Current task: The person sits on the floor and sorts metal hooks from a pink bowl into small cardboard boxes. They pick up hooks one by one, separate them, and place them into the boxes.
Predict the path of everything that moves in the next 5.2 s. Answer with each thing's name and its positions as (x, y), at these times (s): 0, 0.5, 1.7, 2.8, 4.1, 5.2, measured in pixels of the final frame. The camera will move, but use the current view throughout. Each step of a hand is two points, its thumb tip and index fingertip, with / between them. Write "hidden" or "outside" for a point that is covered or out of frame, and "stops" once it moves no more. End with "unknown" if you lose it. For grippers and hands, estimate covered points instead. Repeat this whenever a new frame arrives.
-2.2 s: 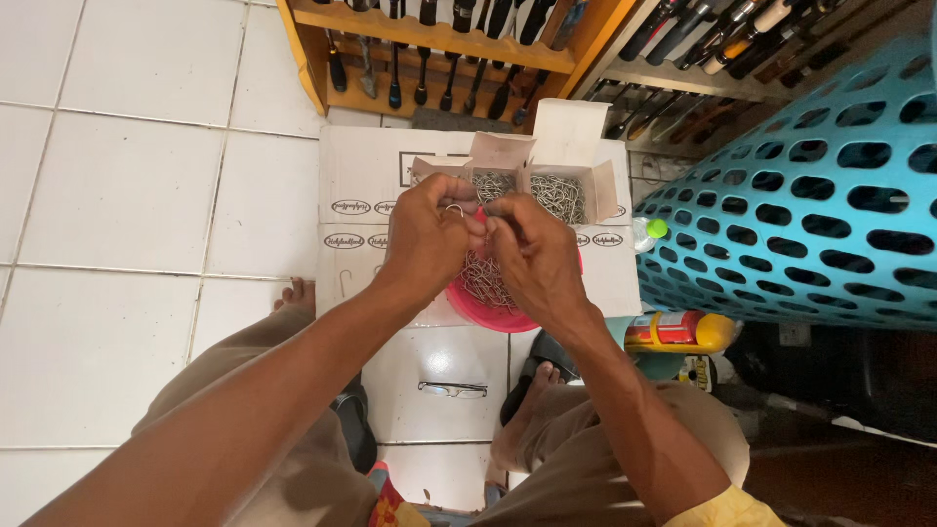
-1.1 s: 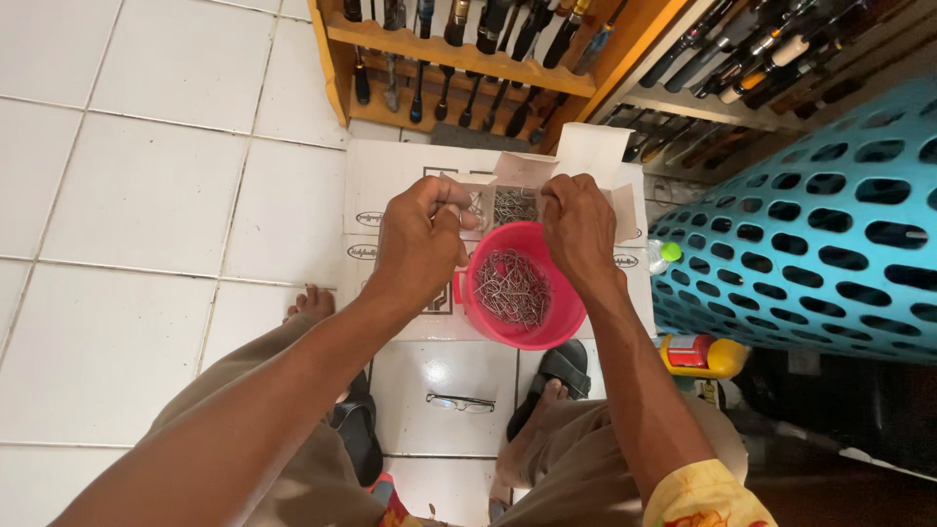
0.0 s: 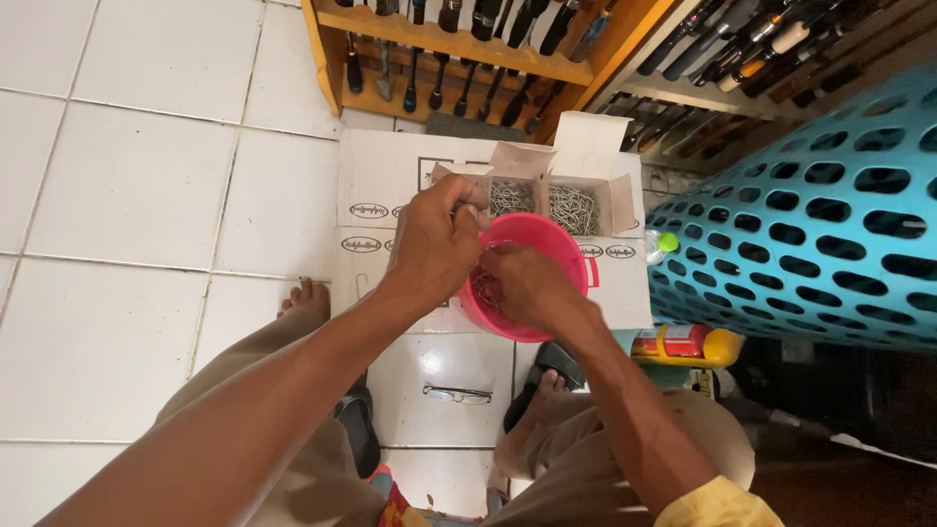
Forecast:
silver metal fish hook: (464, 211) (478, 216) hidden hidden hidden (525, 238)
silver metal fish hook: hidden hidden hidden (559, 250) (542, 237) (567, 237)
left hand: (464, 205)/(485, 205) (474, 211)/(493, 211) (502, 224)/(516, 223) (538, 265)/(540, 264) (528, 228)/(529, 234) (546, 252)/(562, 234)
right hand: (493, 283)/(482, 274) (478, 290)/(481, 291) (514, 269)/(508, 265) (569, 230)/(560, 225) (551, 249)/(548, 258) (592, 253)/(573, 245)

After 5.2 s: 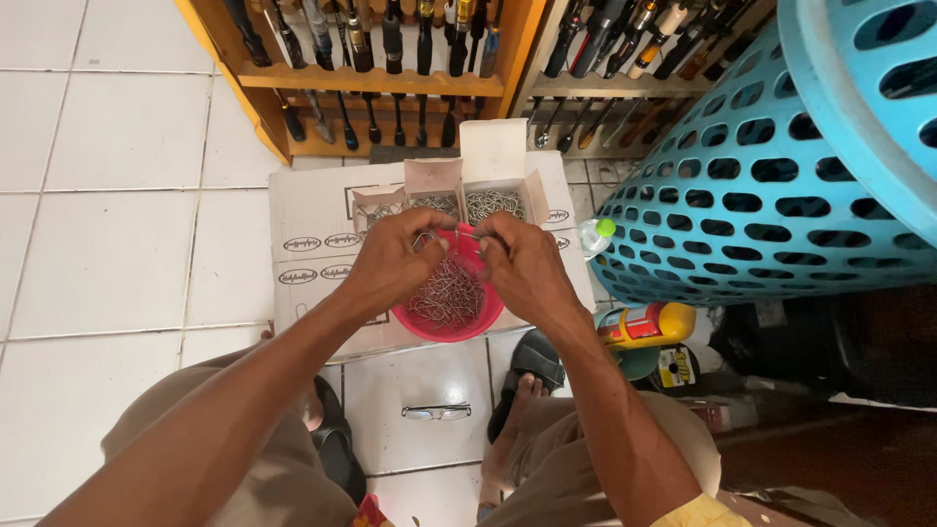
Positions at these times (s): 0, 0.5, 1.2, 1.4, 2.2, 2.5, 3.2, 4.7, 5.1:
silver metal fish hook: (423, 240) (418, 237) (417, 229) (411, 225) (424, 239) (422, 239) hidden hidden hidden
silver metal fish hook: (464, 233) (459, 244) (460, 259) (447, 253) (439, 242) (436, 240) (445, 197) hidden hidden
left hand: (444, 250)/(459, 231) (441, 243)/(446, 245) (435, 231)/(440, 238) (429, 227)/(438, 235) (409, 196)/(435, 214) (406, 197)/(432, 212) (384, 211)/(391, 199) (391, 222)/(402, 209) (397, 224)/(409, 217)
right hand: (488, 243)/(473, 239) (483, 250)/(465, 247) (482, 263)/(468, 262) (464, 253)/(454, 250) (438, 265)/(451, 275) (439, 261)/(445, 265) (457, 205)/(454, 209) (439, 271)/(441, 276) (447, 265)/(443, 269)

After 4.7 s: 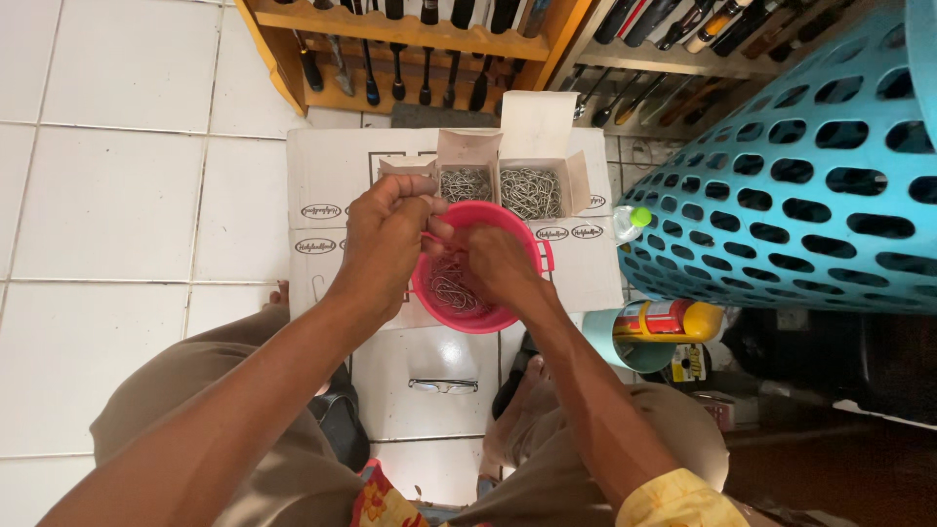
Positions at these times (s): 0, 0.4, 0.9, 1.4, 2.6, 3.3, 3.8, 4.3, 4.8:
silver metal fish hook: hidden hidden hidden hidden (474, 248) (492, 217) (485, 214) (478, 210) (474, 216)
left hand: (428, 205)/(438, 190) (432, 206)/(443, 198) (436, 212)/(446, 205) (440, 217)/(452, 219) (449, 233)/(456, 235) (456, 225)/(464, 228) (453, 219)/(461, 223) (468, 220)/(476, 222) (461, 229)/(476, 243)
right hand: (466, 254)/(466, 258) (478, 252)/(472, 254) (464, 265)/(461, 263) (473, 265)/(469, 268) (488, 255)/(481, 269) (484, 229)/(486, 230) (479, 238)/(471, 246) (480, 214)/(472, 206) (472, 230)/(473, 207)

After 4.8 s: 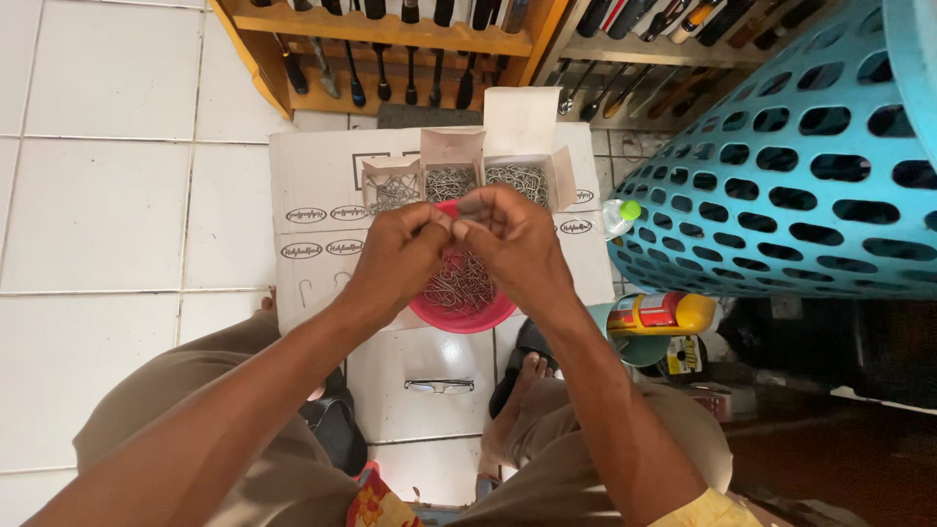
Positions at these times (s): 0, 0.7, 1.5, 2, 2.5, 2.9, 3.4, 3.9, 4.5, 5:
silver metal fish hook: (455, 214) (472, 196) (433, 218) (535, 157) hidden hidden hidden hidden hidden hidden
left hand: (444, 228)/(460, 241) (446, 222)/(470, 224) (400, 174)/(439, 193) (418, 225)/(431, 206) (408, 215)/(429, 201) (411, 215)/(432, 206) (409, 213)/(430, 207) (428, 226)/(442, 222) (466, 253)/(474, 251) (459, 248)/(464, 252)
right hand: (454, 228)/(455, 205) (463, 224)/(476, 195) (435, 247)/(433, 226) (541, 188)/(540, 171) (515, 187)/(505, 174) (465, 266)/(457, 253) (476, 268)/(466, 260) (485, 237)/(475, 235) (490, 237)/(479, 228) (488, 254)/(482, 251)

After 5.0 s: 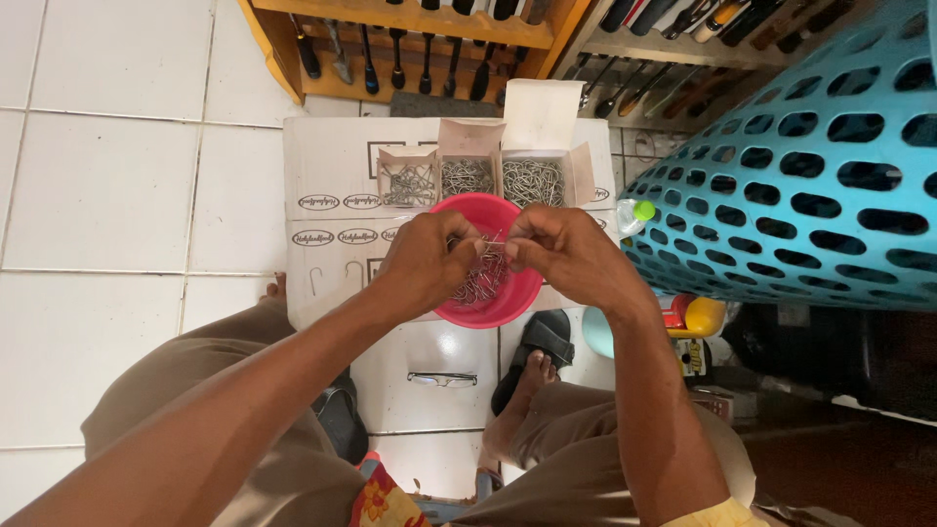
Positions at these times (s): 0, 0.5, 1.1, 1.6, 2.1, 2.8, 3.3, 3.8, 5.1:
silver metal fish hook: hidden hidden hidden (443, 210) (442, 212) (433, 201) (425, 202) hidden (420, 201)
silver metal fish hook: (495, 243) (498, 228) (488, 235) (459, 249) (449, 221) (434, 219) (435, 221) hidden hidden
left hand: (476, 242)/(480, 246) (482, 240)/(484, 232) (483, 233)/(485, 232) (429, 212)/(448, 194) (431, 217)/(447, 196) (424, 202)/(433, 193) (421, 197)/(426, 187) (402, 189)/(414, 175) (417, 201)/(436, 196)
right hand: (506, 250)/(500, 246) (511, 234)/(509, 236) (487, 245)/(483, 239) (463, 254)/(469, 252) (444, 249)/(449, 252) (441, 249)/(438, 238) (441, 237)/(436, 232) (503, 190)/(499, 184) (462, 262)/(457, 258)

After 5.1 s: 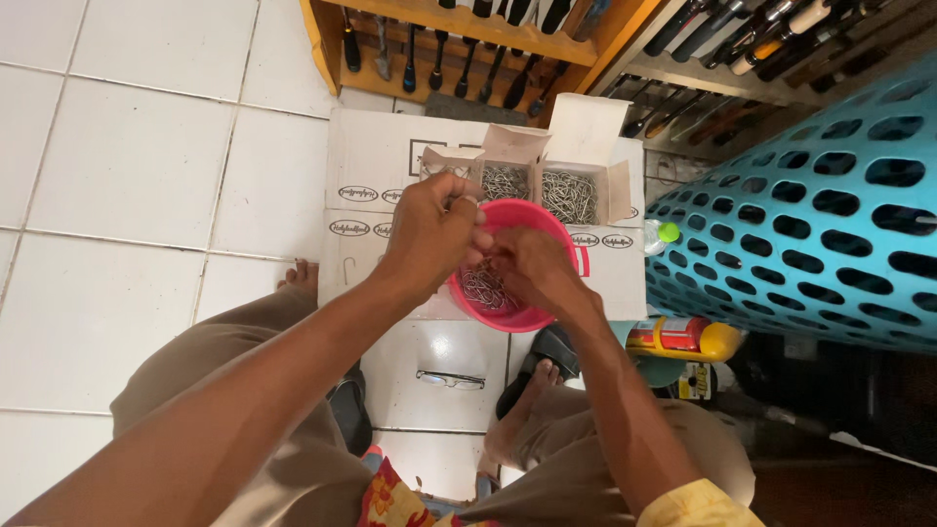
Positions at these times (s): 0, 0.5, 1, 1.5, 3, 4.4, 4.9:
silver metal fish hook: hidden (514, 222) (502, 230) (486, 210) hidden hidden hidden
left hand: (467, 203)/(483, 200) (480, 205)/(489, 206) (490, 211)/(496, 201) (474, 174)/(495, 188) (469, 193)/(486, 188) (512, 222)/(522, 223) (507, 215)/(522, 230)
right hand: (494, 266)/(488, 262) (509, 245)/(507, 227) (510, 239)/(507, 235) (480, 233)/(481, 239) (488, 264)/(481, 251) (532, 224)/(533, 222) (510, 228)/(511, 207)

